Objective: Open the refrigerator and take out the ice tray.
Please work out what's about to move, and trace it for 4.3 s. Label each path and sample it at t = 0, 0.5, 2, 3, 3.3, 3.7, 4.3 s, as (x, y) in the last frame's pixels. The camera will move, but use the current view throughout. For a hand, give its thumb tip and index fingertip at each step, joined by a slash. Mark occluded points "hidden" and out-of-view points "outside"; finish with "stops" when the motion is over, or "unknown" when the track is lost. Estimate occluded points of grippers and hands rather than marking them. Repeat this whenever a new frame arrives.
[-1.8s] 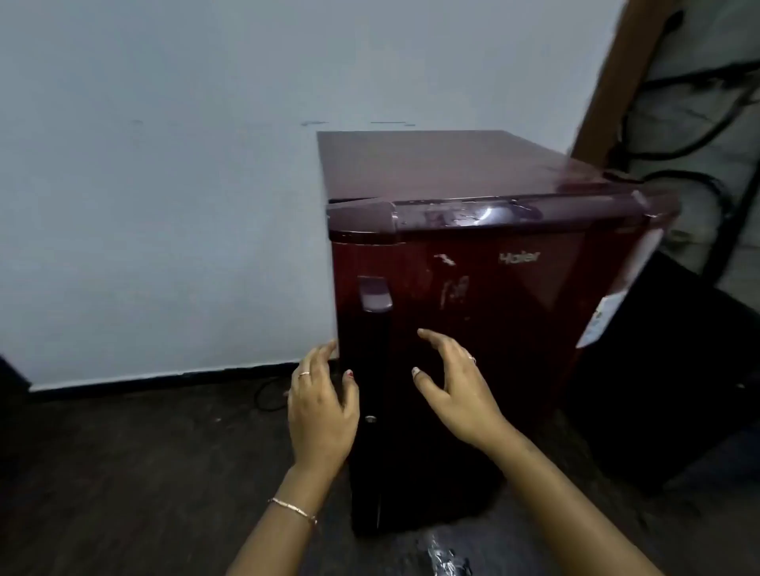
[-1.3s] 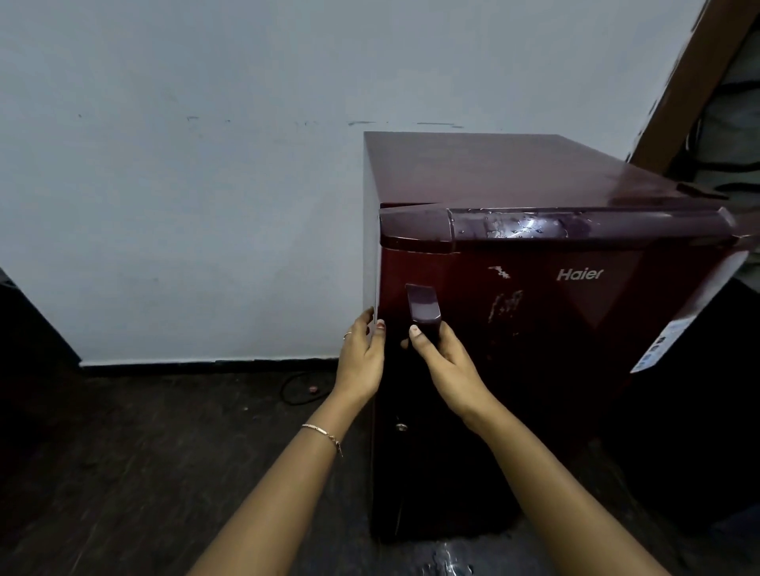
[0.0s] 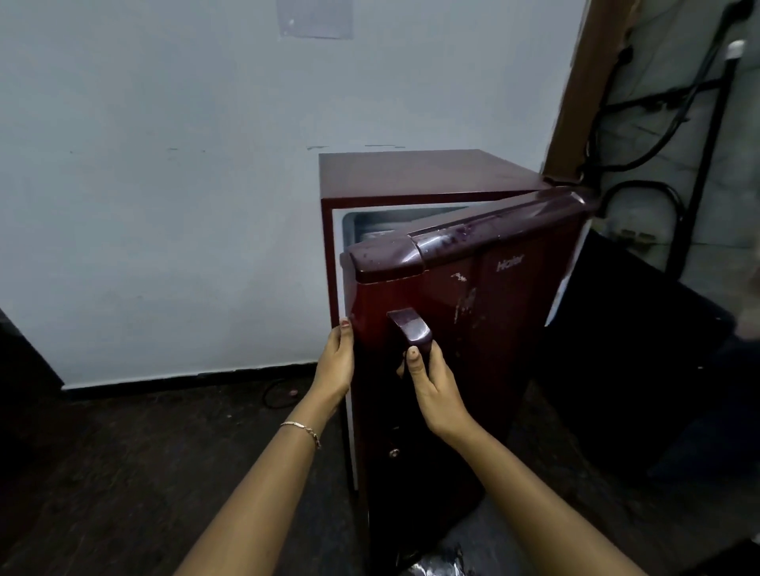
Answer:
maroon refrigerator door: (457, 362) (497, 415) (606, 400) (633, 399) stops
left hand: (346, 318)/(356, 321) (458, 407)/(463, 417) outside (461, 336)/(442, 294) (409, 275)/(387, 246) (397, 248)/(370, 229) (391, 241)/(374, 236)
right hand: (410, 349)/(401, 354) (645, 440)/(582, 422) outside (502, 347)/(511, 308) (465, 284)/(473, 261) (448, 251)/(455, 235) (445, 241)/(447, 245)

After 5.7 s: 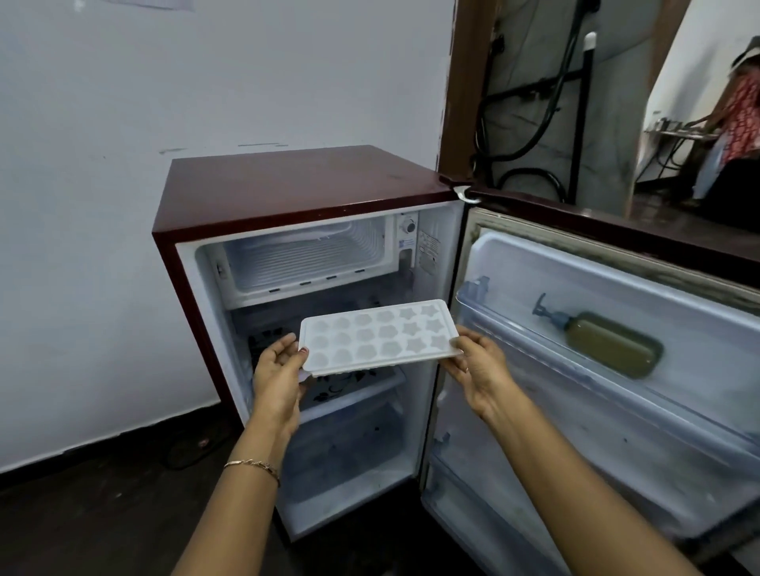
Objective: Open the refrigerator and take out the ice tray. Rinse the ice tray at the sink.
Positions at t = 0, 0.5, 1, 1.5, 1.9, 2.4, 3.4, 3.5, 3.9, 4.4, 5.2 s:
white ice tray: (379, 337) (489, 446) (698, 551) outside hidden hidden hidden hidden hidden hidden hidden
left hand: (303, 351)/(295, 336) (389, 443)/(382, 424) (562, 491)/(559, 466) outside outside unknown
right hand: (451, 344)/(454, 332) (589, 478)/(600, 464) outside outside unknown

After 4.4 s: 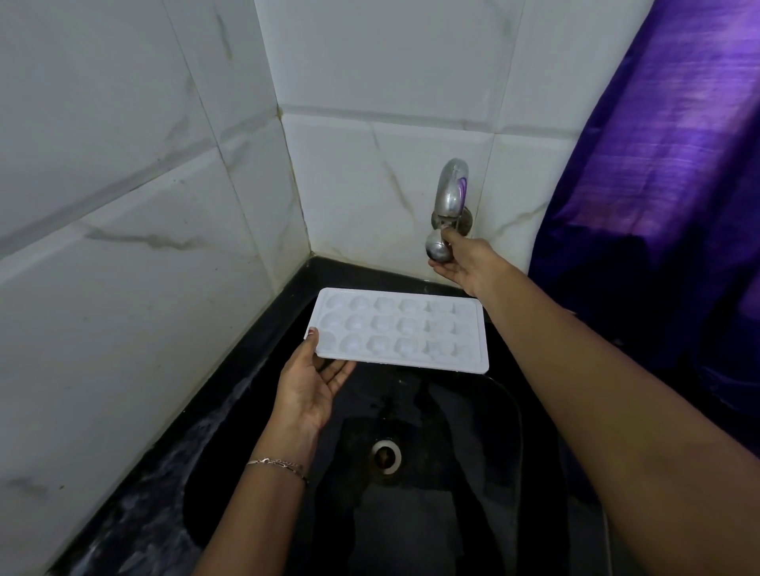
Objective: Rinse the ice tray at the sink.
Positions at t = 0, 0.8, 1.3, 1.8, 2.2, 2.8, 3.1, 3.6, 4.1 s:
white ice tray: (399, 329) (402, 327) (404, 323) (404, 320) (410, 323) (487, 331) (464, 325) (433, 321) (411, 313)
left hand: (319, 329)/(332, 330) (323, 328)/(335, 329) (325, 325)/(336, 326) (327, 322)/(337, 324) (333, 323)/(345, 326) (397, 326)/(417, 331) (383, 318)/(403, 322) (358, 322)/(368, 325) (340, 314)/(351, 316)
right hand: (437, 230)/(442, 244) (436, 227)/(446, 243) (436, 229)/(449, 242) (434, 229)/(448, 241) (455, 244)/(450, 267) (396, 328)/(406, 287) (405, 364)/(391, 320) (444, 331)/(467, 291) (428, 315)/(441, 276)

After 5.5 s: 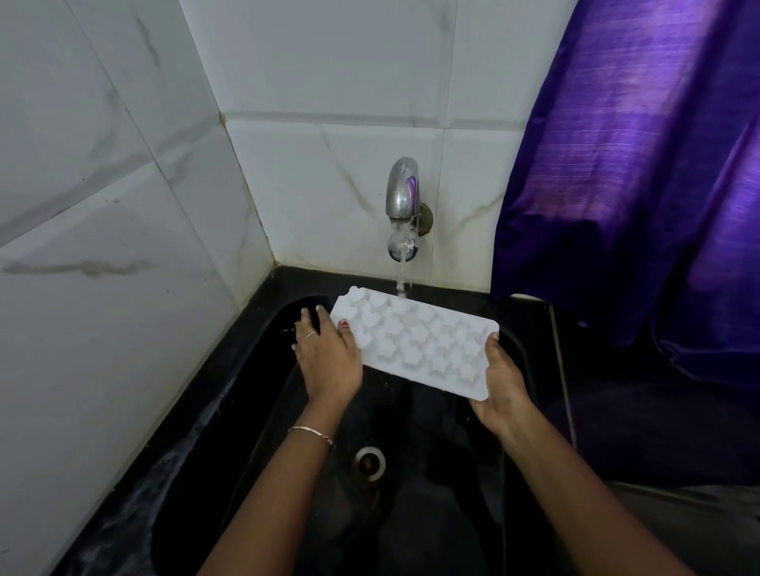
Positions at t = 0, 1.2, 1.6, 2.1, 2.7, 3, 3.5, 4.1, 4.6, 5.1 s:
white ice tray: (413, 342) (388, 342) (370, 337) (392, 338) (386, 362) (359, 384) (363, 401) (329, 385) (334, 395) (356, 402)
left hand: (340, 320)/(316, 304) (330, 286)/(316, 314) (291, 315)/(320, 325) (307, 318)/(338, 328) (305, 338)/(331, 347) (294, 377)/(313, 378) (260, 367)/(304, 373) (220, 370)/(254, 340) (228, 387)/(251, 347) (261, 390)/(296, 404)
right hand: (492, 332)/(461, 333) (468, 315)/(443, 317) (444, 287)/(443, 270) (355, 328)/(370, 285) (387, 394)/(364, 359) (433, 398)/(412, 358) (423, 376)/(426, 378) (416, 394)/(409, 352) (440, 407)/(433, 357) (432, 362)/(427, 369)

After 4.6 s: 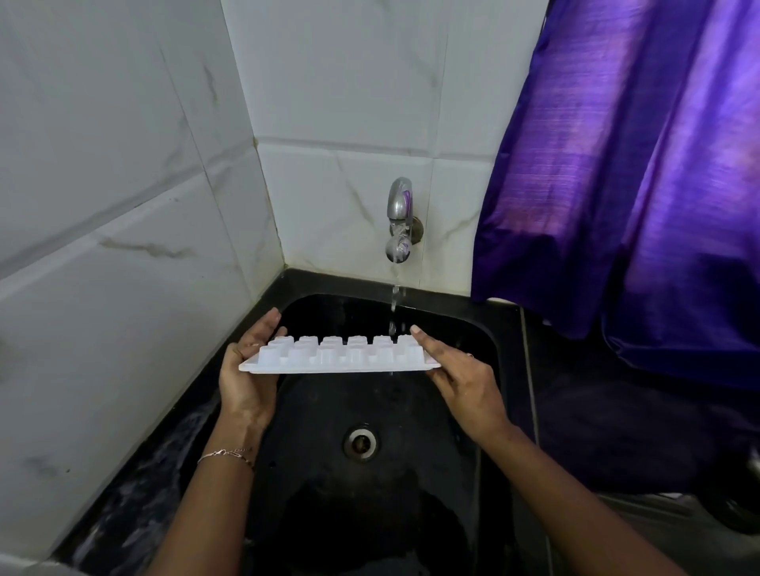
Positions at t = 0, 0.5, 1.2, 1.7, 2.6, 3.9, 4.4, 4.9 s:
white ice tray: (341, 355) (356, 371) (352, 358) (351, 347) (375, 336) (414, 331) (419, 334) (432, 333)
left hand: (256, 348)/(276, 317) (279, 357)/(305, 374) (277, 353)/(296, 362) (276, 343)/(295, 352) (302, 325)/(322, 335) (344, 317)/(363, 326) (349, 319)/(369, 329) (361, 315)/(379, 327)
right hand: (424, 368)/(419, 325) (419, 340)/(415, 347) (411, 332)/(402, 336) (409, 321)/(401, 324) (434, 316)/(426, 318) (475, 316)/(469, 317) (480, 319)/(474, 321) (493, 321)/(486, 321)

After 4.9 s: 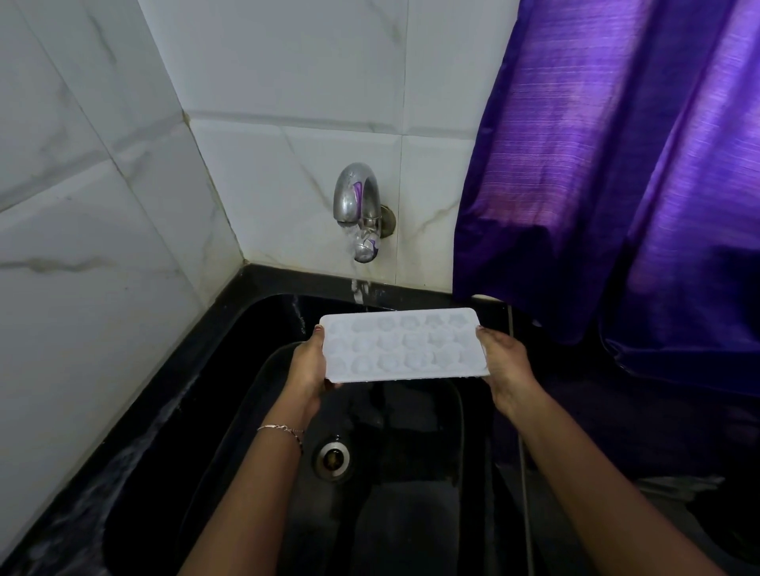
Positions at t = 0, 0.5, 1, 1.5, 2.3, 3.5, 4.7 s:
white ice tray: (404, 346) (424, 342) (373, 389) (290, 424) (304, 370) (341, 340) (377, 328)
left hand: (321, 328)/(343, 340) (342, 321)/(363, 331) (288, 373)/(315, 388) (196, 443)/(227, 441) (218, 389)/(246, 389) (258, 348)/(285, 351) (296, 329)/(321, 336)
right hand: (474, 330)/(467, 329) (496, 328)/(489, 329) (446, 363)/(438, 367) (371, 390)/(366, 392) (381, 346)/(377, 344) (416, 327)/(412, 324) (450, 321)/(448, 320)

